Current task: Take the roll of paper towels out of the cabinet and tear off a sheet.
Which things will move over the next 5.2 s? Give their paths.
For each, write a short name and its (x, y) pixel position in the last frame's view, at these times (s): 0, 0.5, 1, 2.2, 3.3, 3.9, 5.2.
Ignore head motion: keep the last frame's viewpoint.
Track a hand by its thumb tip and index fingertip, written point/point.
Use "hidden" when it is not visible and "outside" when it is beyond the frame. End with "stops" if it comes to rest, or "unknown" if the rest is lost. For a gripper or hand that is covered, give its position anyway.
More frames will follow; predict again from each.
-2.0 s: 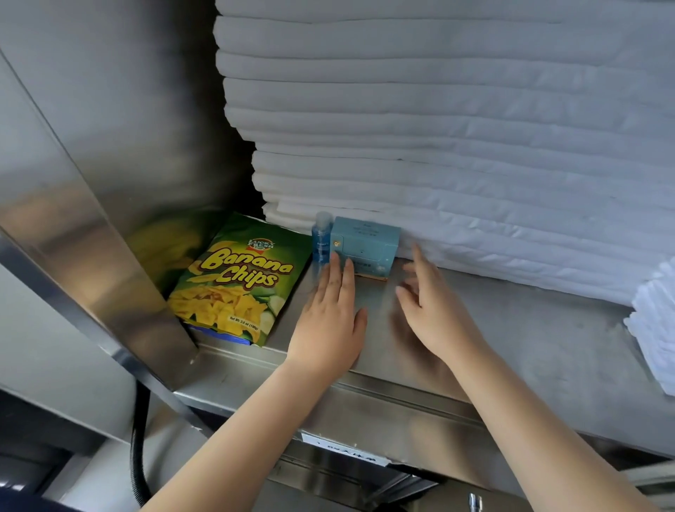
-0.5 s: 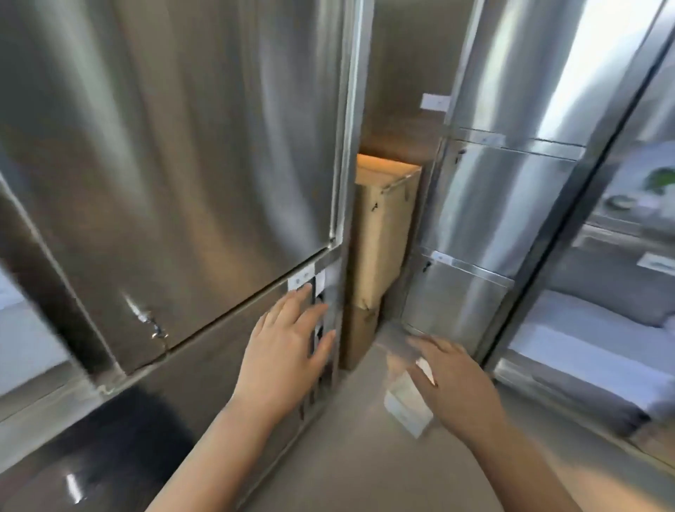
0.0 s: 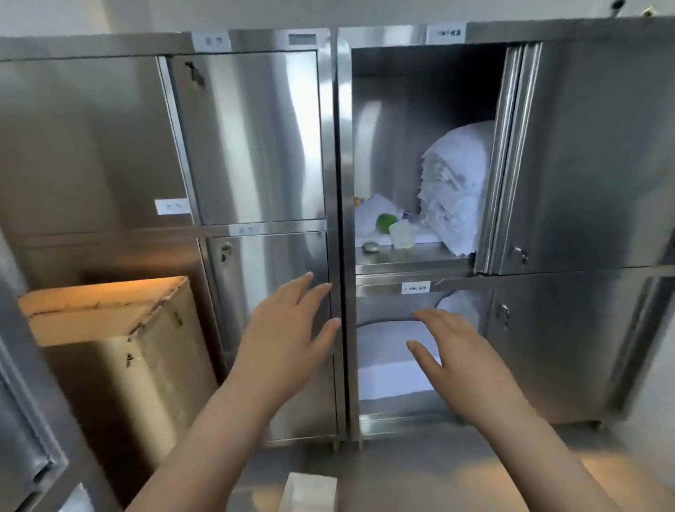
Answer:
white paper towel roll: (402, 234) (402, 234) (402, 234) (405, 239) (412, 244) stops
left hand: (337, 317)/(331, 278) (420, 230)/(415, 211) (417, 229)/(413, 217) (402, 228)/(399, 217) (408, 236)/(412, 228) stops
right hand: (409, 338)/(407, 305) (473, 243)/(473, 222) (448, 234)/(446, 223) (405, 232)/(411, 222) (416, 233)/(418, 232) (421, 236)/(421, 235) (422, 238)/(426, 232)

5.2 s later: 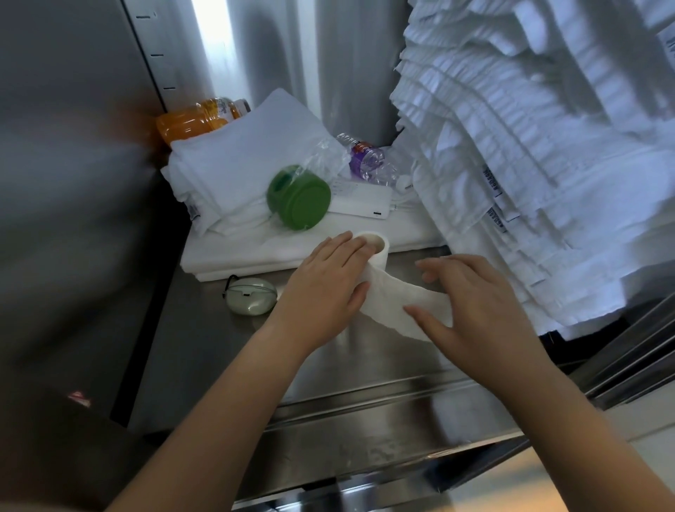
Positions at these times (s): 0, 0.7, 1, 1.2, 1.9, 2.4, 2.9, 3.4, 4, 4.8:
white paper towel roll: (373, 267) (372, 272) (358, 273) (352, 278) (354, 275) (357, 275) (357, 278) stops
left hand: (361, 282)/(371, 243) (370, 273)/(368, 250) (364, 258)/(354, 245) (360, 271)/(348, 253) (355, 278)/(346, 258) (365, 273)/(354, 253) (360, 281)/(353, 260) (352, 276)/(351, 262) (342, 276)/(347, 268) (368, 289)/(358, 264)
right hand: (410, 308)/(422, 273) (402, 270)/(404, 269) (389, 263)/(391, 252) (381, 268)/(378, 245) (367, 275)/(366, 258) (369, 271)/(365, 253) (368, 275)/(364, 258) (369, 276)/(361, 259) (361, 280)/(356, 263) (372, 275)/(361, 258)

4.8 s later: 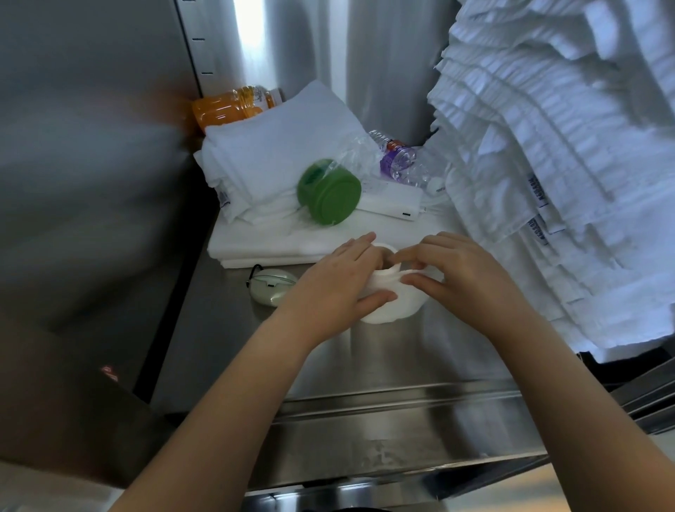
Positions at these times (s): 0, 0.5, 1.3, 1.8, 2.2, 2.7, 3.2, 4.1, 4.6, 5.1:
white paper towel roll: (385, 282) (385, 281) (373, 285) (375, 288) (378, 290) (382, 287) (382, 285) (383, 279) (322, 287) (233, 312)
pale green headphone case with clip: (272, 287) (272, 287) (272, 287) (272, 287) (272, 287) (272, 287) (272, 287) (272, 287) (272, 287) (259, 295)
left hand: (395, 290)/(387, 265) (378, 281)/(377, 264) (378, 280)/(374, 267) (389, 289)/(384, 265) (381, 284)/(383, 271) (385, 281)/(374, 265) (391, 289)/(383, 259) (385, 294)/(379, 261) (337, 299)/(318, 283) (251, 322)/(228, 311)
right hand: (401, 277)/(390, 258) (394, 278)/(392, 259) (384, 282)/(384, 260) (398, 280)/(389, 256) (393, 277)/(383, 263) (386, 281)/(386, 264) (394, 278)/(386, 262) (394, 267)/(385, 262) (361, 250)/(355, 248) (257, 312)/(240, 282)

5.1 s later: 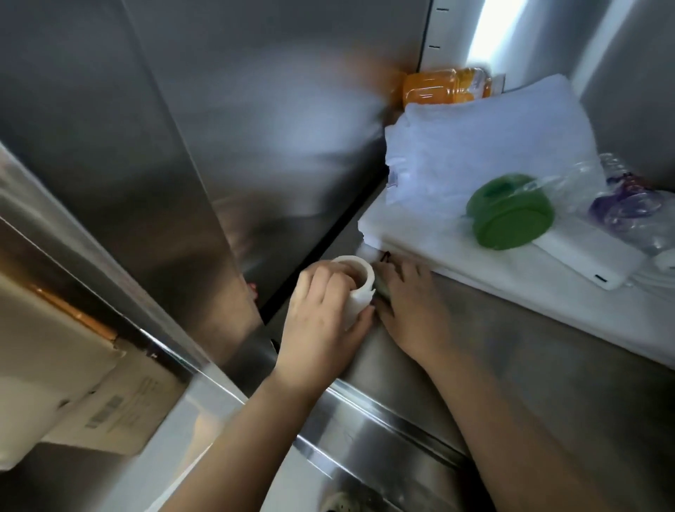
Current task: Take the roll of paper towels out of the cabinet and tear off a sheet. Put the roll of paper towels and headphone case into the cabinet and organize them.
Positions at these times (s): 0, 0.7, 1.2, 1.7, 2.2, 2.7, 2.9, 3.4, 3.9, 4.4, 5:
white paper towel roll: (354, 290) (344, 398) hidden hidden hidden hidden hidden hidden hidden hidden hidden
pale green headphone case with clip: (382, 283) (400, 364) outside hidden hidden hidden hidden hidden hidden hidden hidden
left hand: (365, 307)/(351, 288) (363, 410)/(342, 393) unknown
right hand: (373, 298)/(372, 263) (394, 386)/(384, 348) outside unknown

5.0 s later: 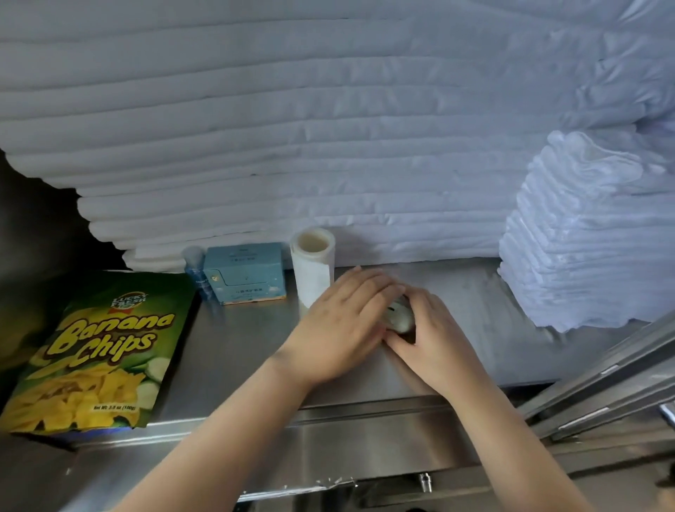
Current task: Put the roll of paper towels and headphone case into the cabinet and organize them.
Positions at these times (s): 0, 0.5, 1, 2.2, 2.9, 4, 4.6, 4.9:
pale green headphone case with clip: (399, 316) (403, 307) (392, 308) (392, 304) (384, 306) (362, 278) (358, 273) (358, 272)
left hand: (383, 313)/(394, 285) (382, 327)/(391, 296) (394, 329)/(388, 285) (384, 324)/(371, 287) (378, 322)/(368, 289) (371, 318)/(377, 275) (369, 314)/(367, 267) (370, 321)/(377, 282)
right hand: (378, 332)/(391, 288) (391, 326)/(410, 281) (392, 330)/(392, 288) (400, 319)/(400, 278) (418, 311)/(409, 298) (387, 324)/(379, 287) (384, 317)/(373, 283) (385, 316)/(379, 287)

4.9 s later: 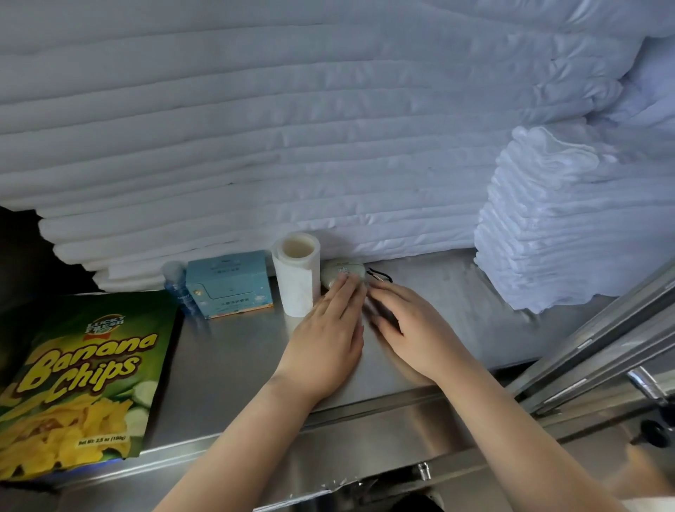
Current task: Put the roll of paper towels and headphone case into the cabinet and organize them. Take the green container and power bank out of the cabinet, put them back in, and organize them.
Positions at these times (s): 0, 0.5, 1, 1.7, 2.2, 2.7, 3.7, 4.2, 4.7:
left hand: (360, 320)/(363, 281) (382, 363)/(378, 325) unknown
right hand: (373, 314)/(366, 286) (394, 350)/(385, 326) unknown

